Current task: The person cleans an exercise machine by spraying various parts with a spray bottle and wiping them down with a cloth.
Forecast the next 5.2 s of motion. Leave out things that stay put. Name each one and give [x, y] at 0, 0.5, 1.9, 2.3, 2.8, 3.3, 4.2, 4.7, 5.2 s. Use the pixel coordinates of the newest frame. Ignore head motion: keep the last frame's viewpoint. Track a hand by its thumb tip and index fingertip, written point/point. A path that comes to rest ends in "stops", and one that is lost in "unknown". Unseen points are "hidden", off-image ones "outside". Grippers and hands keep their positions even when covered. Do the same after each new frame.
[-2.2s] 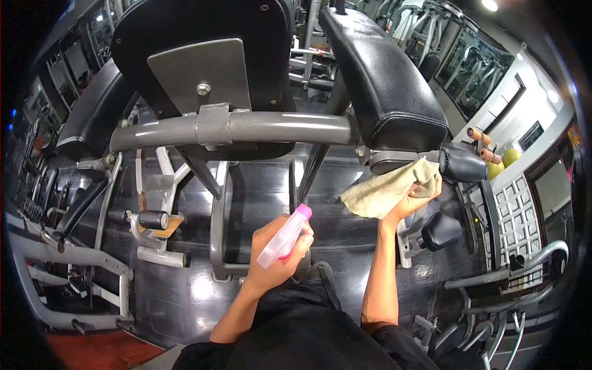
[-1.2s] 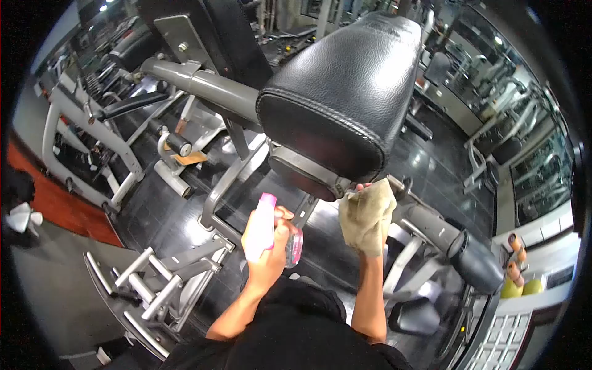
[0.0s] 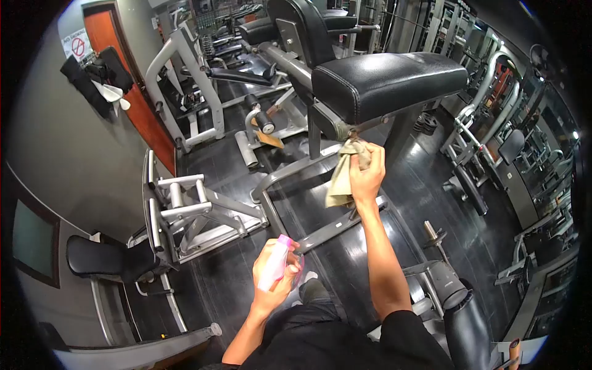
pink and clear spray bottle: [278, 265] [289, 265] [413, 160] [384, 198] [363, 216] [381, 209] [418, 179] [425, 181] [426, 182]
beige cleaning cloth: [347, 170] [355, 148] [422, 151] [394, 103] [427, 93] [408, 90] [446, 87] [444, 88] [439, 91]
left hand: [302, 267]/[293, 250] [310, 262]/[305, 248] [421, 155]/[421, 149] [391, 185]/[390, 178] [370, 204]/[368, 198] [391, 201]/[390, 194] [424, 175]/[421, 166] [429, 177]/[428, 169] [430, 178]/[429, 170]
right hand: [356, 154]/[364, 143] [361, 142]/[374, 129] [425, 145]/[432, 134] [391, 109]/[400, 91] [433, 91]/[441, 74] [413, 89]/[410, 70] [443, 90]/[453, 77] [445, 84]/[452, 69] [437, 95]/[449, 78]

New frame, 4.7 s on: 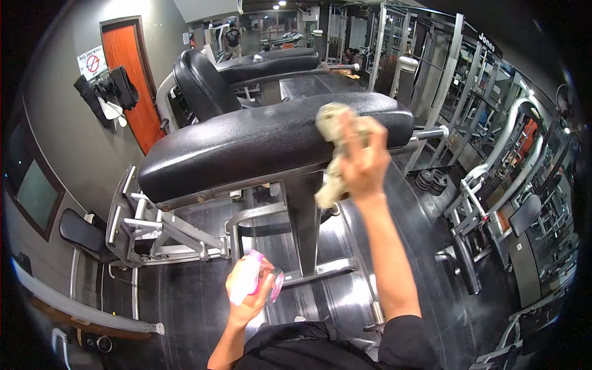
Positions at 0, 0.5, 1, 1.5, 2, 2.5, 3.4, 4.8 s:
pink and clear spray bottle: [252, 278] [257, 280] [234, 288] [198, 295] [201, 299] [231, 285] [242, 284] [258, 272]
beige cleaning cloth: [336, 148] [325, 154] [283, 178] [178, 210] [221, 215] [243, 206] [273, 198] [325, 178]
left hand: [270, 275]/[265, 266] [275, 277]/[269, 267] [251, 285]/[245, 275] [212, 289]/[205, 281] [215, 293]/[209, 285] [248, 283]/[245, 273] [258, 282]/[254, 273] [274, 271]/[271, 261]
right hand: [351, 141]/[345, 113] [335, 158]/[339, 130] [279, 194]/[282, 175] [182, 221]/[167, 211] [224, 220]/[209, 209] [250, 205]/[233, 193] [275, 197]/[278, 175] [317, 181]/[334, 164]

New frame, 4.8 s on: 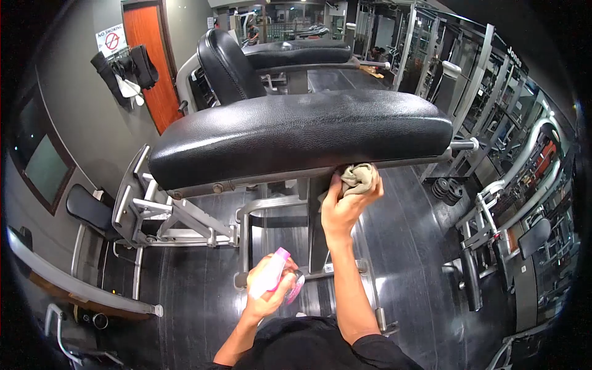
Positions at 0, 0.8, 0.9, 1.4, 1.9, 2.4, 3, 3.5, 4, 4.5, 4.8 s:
pink and clear spray bottle: [274, 275] [295, 266] [294, 269] [307, 279] [306, 280] [310, 280] [296, 279] [298, 280] [291, 278] [287, 275] [286, 278]
beige cleaning cloth: [355, 180] [345, 196] [366, 192] [369, 190] [429, 177] [436, 182] [352, 184] [347, 191] [325, 226] [327, 210] [327, 194]
left hand: [290, 275]/[289, 264] [316, 276]/[309, 248] [316, 276]/[310, 251] [327, 285]/[326, 269] [326, 287]/[324, 271] [328, 288]/[328, 273] [315, 285]/[313, 264] [316, 285]/[315, 268] [308, 280]/[305, 266] [307, 278]/[303, 265] [305, 283]/[304, 269]
right hand: [345, 183]/[367, 166] [354, 192]/[365, 177] [375, 186]/[385, 173] [372, 184]/[383, 181] [439, 163]/[445, 165] [452, 158]/[457, 158] [351, 192]/[363, 179] [350, 189]/[360, 179] [326, 233]/[330, 217] [327, 218]/[329, 206] [328, 207]/[327, 191]

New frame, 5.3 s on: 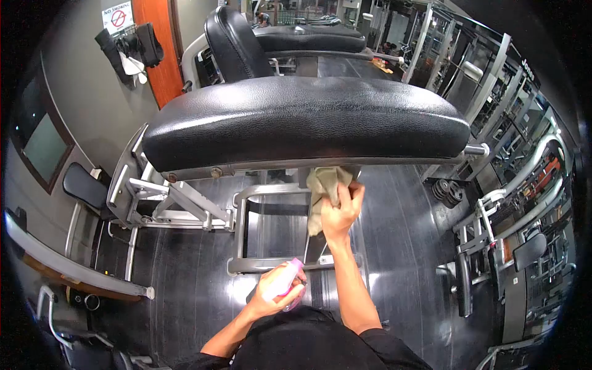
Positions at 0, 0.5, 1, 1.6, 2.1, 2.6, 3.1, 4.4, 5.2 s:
pink and clear spray bottle: [283, 280] [254, 277] [232, 280] [227, 284] [236, 289] [265, 285] [295, 280] [310, 279] [299, 280]
beige cleaning cloth: [327, 190] [314, 197] [308, 214] [315, 216] [308, 245] [328, 226] [347, 201] [328, 198] [320, 223]
left hand: [303, 287]/[301, 279] [274, 284]/[273, 272] [250, 290]/[250, 277] [243, 296]/[244, 280] [253, 299]/[253, 284] [283, 294]/[283, 281] [314, 288]/[313, 275] [327, 282]/[324, 271] [318, 280]/[314, 269]
right hand: [324, 200]/[330, 185] [315, 206]/[320, 192] [326, 189]/[319, 184] [310, 199]/[313, 171] [306, 236]/[314, 216] [320, 217]/[327, 198] [350, 199]/[361, 190] [329, 213]/[326, 207] [325, 234]/[320, 227]

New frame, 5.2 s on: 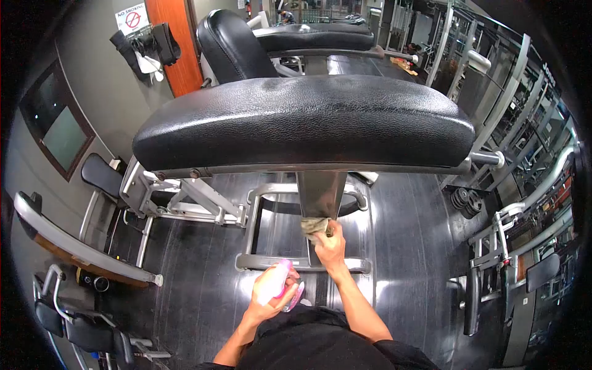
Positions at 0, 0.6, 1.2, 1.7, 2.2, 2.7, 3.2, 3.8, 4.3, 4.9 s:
pink and clear spray bottle: [278, 284] [273, 284] [271, 289] [275, 285] [276, 284] [267, 291] [262, 294] [271, 293] [262, 292] [271, 287]
beige cleaning cloth: [315, 228] [314, 218] [344, 194] [341, 223] [314, 202] [293, 234] [297, 224] [296, 226] [327, 255] [334, 237]
left hand: [297, 287]/[294, 275] [292, 286]/[288, 275] [289, 291]/[285, 278] [293, 287]/[290, 275] [293, 286]/[289, 281] [285, 291]/[280, 280] [280, 295]/[275, 283] [290, 297]/[286, 282] [281, 294]/[277, 286] [289, 291]/[286, 282]
right hand: [320, 239]/[314, 232] [313, 231]/[310, 226] [338, 209]/[346, 197] [344, 231]/[343, 221] [316, 218]/[316, 214] [297, 231]/[299, 218] [313, 211]/[300, 211] [302, 214]/[297, 216] [341, 245]/[336, 239] [329, 243]/[340, 227]

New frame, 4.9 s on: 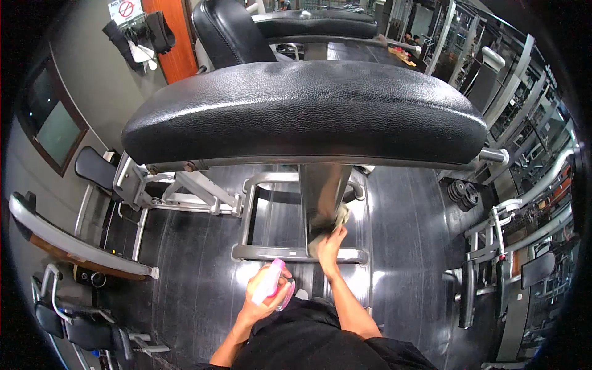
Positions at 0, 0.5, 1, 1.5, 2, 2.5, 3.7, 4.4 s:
pink and clear spray bottle: [271, 283] [279, 282] [272, 283] [288, 284] [293, 283] [284, 284] [284, 277] [292, 268]
beige cleaning cloth: [333, 228] [342, 193] [345, 193] [332, 176] [322, 184] [295, 186] [350, 176] [427, 183]
left hand: [289, 287]/[286, 278] [298, 285]/[293, 280] [290, 288]/[286, 278] [305, 290]/[303, 277] [313, 290]/[312, 278] [303, 288]/[300, 276] [302, 281]/[299, 271] [316, 274]/[313, 255]
right hand: [328, 235]/[340, 219] [332, 202]/[351, 185] [326, 210]/[339, 191] [312, 200]/[309, 167] [325, 209]/[317, 199] [303, 210]/[302, 206] [362, 189]/[357, 178] [407, 181]/[452, 174]

